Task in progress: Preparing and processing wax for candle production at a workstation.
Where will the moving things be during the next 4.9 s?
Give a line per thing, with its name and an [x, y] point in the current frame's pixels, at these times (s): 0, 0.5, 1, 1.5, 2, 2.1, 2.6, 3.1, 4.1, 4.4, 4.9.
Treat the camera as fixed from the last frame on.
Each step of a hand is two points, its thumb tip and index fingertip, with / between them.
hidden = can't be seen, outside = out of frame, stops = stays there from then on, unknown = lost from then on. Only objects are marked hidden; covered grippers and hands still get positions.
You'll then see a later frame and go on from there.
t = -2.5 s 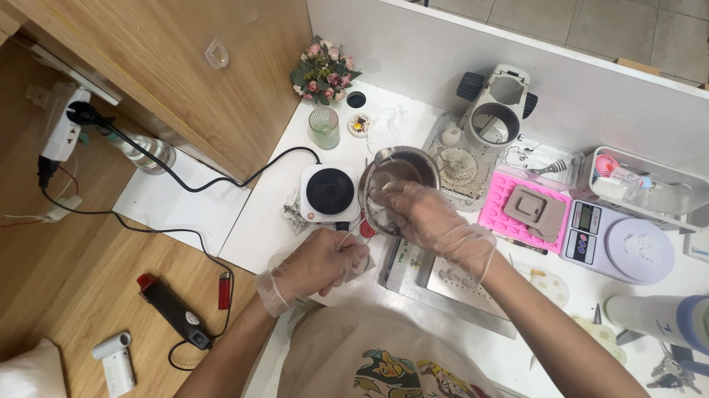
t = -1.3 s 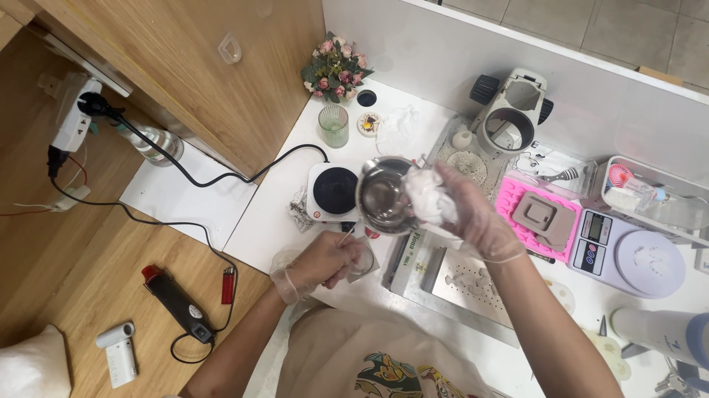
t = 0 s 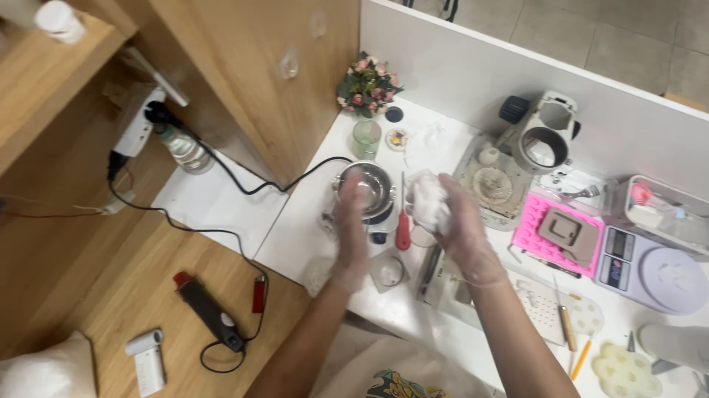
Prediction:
large white wax lump: [429, 201] [363, 172] [362, 174] [361, 176] [360, 178] [360, 180] [363, 186] [361, 177] hidden hidden [363, 170]
left hand: [356, 196]/[356, 175] [352, 157]/[376, 159] [355, 154]/[367, 154] [353, 153]/[381, 153] [351, 158]/[369, 162] [350, 160]/[368, 163] [359, 152]/[362, 166] [353, 157]/[368, 165] [331, 165]/[361, 173] [329, 159]/[359, 168] [343, 151]/[366, 152]
right hand: [443, 176]/[420, 180] [372, 164]/[365, 171] [366, 156]/[357, 153] [367, 162]/[359, 161] [367, 152]/[353, 157] [358, 159]/[350, 161] [401, 155]/[381, 146] [376, 153]/[372, 147] [332, 164]/[336, 172] [334, 162]/[336, 171] [386, 147]/[363, 145]

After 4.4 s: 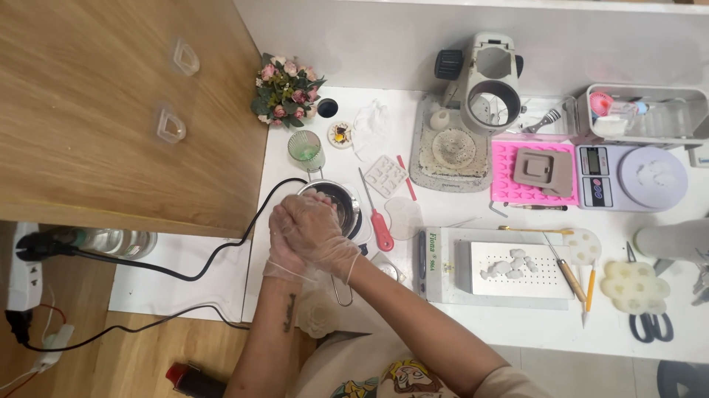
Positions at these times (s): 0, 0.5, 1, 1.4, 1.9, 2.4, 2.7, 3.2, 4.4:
large white wax lump: hidden [314, 208] hidden hidden hidden [340, 210] hidden hidden [345, 208]
left hand: [275, 198]/[311, 195] [285, 191]/[311, 180] [298, 197]/[315, 197] [301, 197]/[314, 199] [301, 192]/[312, 172] [304, 201]/[312, 197] [293, 191]/[321, 187] [309, 191]/[325, 195] [298, 212]/[307, 175]
right hand: [279, 211]/[286, 217] [326, 184]/[303, 182] [298, 200]/[297, 195] [301, 200]/[298, 199] [322, 186]/[310, 186] [335, 179]/[332, 198] [306, 212]/[305, 198] [305, 201]/[311, 186] [354, 174]/[340, 188]

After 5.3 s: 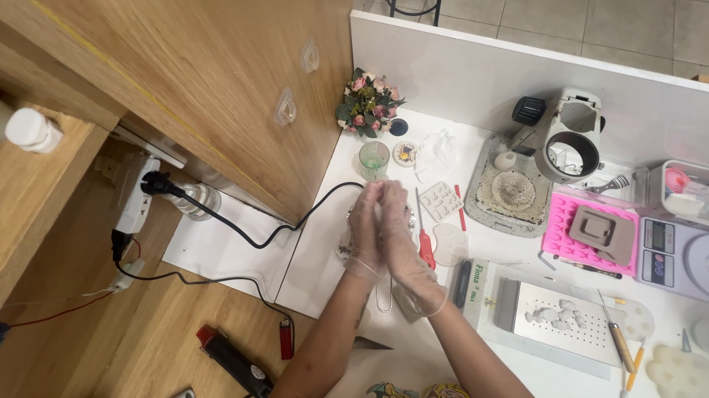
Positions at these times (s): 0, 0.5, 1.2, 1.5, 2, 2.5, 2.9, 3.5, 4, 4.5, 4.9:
left hand: [365, 188]/[386, 181] [375, 191]/[373, 201] [382, 186]/[376, 207] [394, 205]/[388, 207] [416, 215]/[412, 210] [376, 219]/[377, 217] [380, 226]/[375, 225] [360, 254]/[355, 248] [359, 250]/[356, 245] [367, 253]/[364, 247] [360, 260]/[357, 254]
right hand: [397, 204]/[390, 187] [463, 186]/[412, 182] [469, 194]/[420, 189] [463, 191]/[412, 184] [431, 188]/[381, 199] [559, 195]/[530, 197] [469, 216]/[463, 214] [423, 203]/[420, 202] [428, 201]/[429, 208] [397, 212]/[385, 210] [385, 214]/[386, 210]

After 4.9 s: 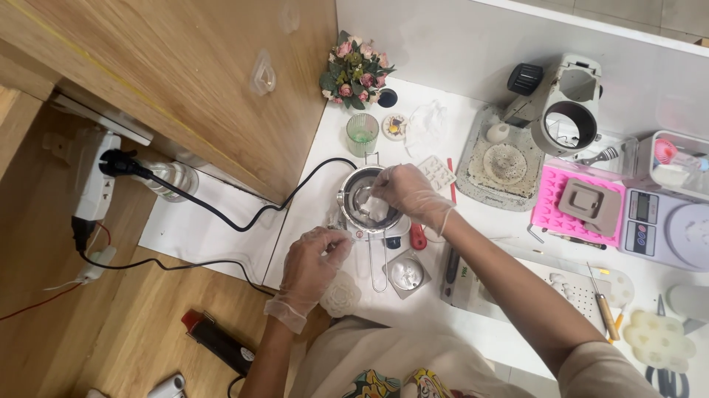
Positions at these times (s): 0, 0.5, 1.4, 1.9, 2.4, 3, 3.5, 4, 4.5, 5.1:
red-handled metal probe: [418, 234] [418, 234] [418, 234] [418, 234] [418, 234] [418, 234] [416, 218] [437, 217] [427, 219] [412, 226]
left hand: [349, 243]/[345, 237] [340, 245]/[336, 241] [334, 237]/[331, 233] [328, 232]/[323, 229] [333, 237]/[329, 231] [325, 260]/[322, 255] [329, 258]/[325, 253] [396, 231]/[390, 211] [413, 218]/[421, 197] [401, 217]/[406, 206]
right hand: [374, 194]/[375, 190] [352, 202]/[354, 201] [429, 175]/[421, 176] [415, 183]/[416, 182] [400, 175]/[394, 173] [399, 193]/[398, 190] [414, 226]/[423, 221] [427, 230]/[432, 232] [412, 237]/[414, 217] [398, 244]/[400, 223]

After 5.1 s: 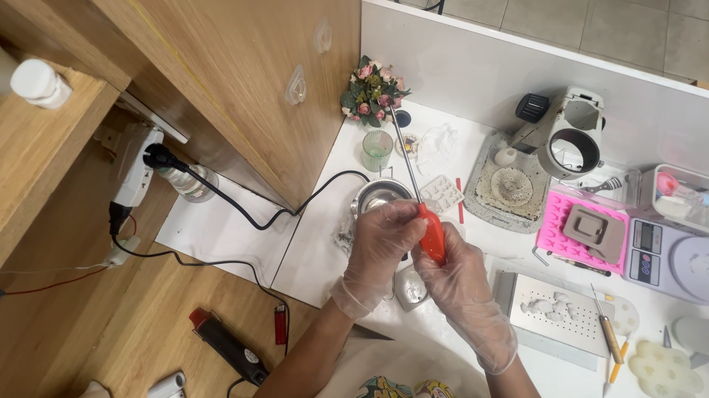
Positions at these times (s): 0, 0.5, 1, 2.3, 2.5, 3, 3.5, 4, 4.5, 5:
red-handled metal probe: [431, 232] [420, 233] [406, 233] [415, 236] [340, 272] [284, 264] [310, 259] stops
small white wax piece: hidden hidden hidden hidden hidden hidden hidden hidden [552, 297] [443, 235]
left hand: [422, 222]/[427, 213] [414, 222]/[418, 216] [400, 225]/[404, 215] [347, 217]/[353, 220] [343, 260]/[353, 251] [297, 269]/[284, 258] [293, 270]/[280, 254] [500, 320]/[503, 293] [550, 305]/[557, 291] [451, 239]/[448, 231]
right hand: [417, 250]/[419, 230] [411, 252]/[412, 240] [398, 252]/[399, 247] [402, 242]/[395, 237] [337, 295]/[337, 256] [373, 340]/[379, 314] [468, 371]/[472, 352] [616, 372]/[620, 364] [660, 353]/[652, 343] [637, 336]/[628, 328]

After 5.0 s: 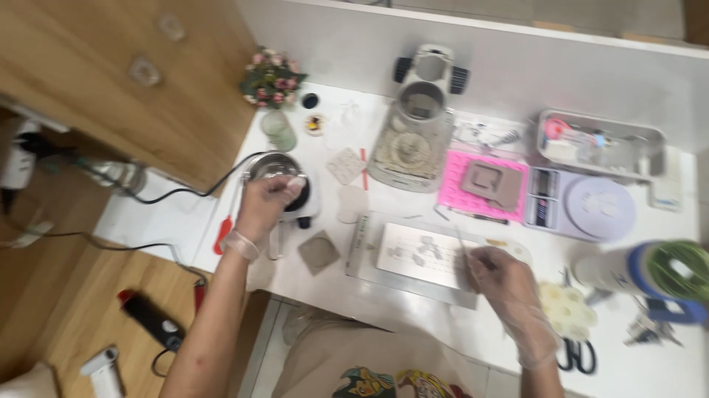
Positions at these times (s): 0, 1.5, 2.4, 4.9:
wooden-handled carving tool: [469, 263] [446, 266] stops
left hand: [300, 188]/[303, 183] [248, 183]/[251, 178] [187, 256]/[193, 251] outside/[0, 300]
right hand: [469, 261]/[471, 257] [335, 244]/[338, 233] [325, 218]/[316, 219] [322, 216]/[316, 220]

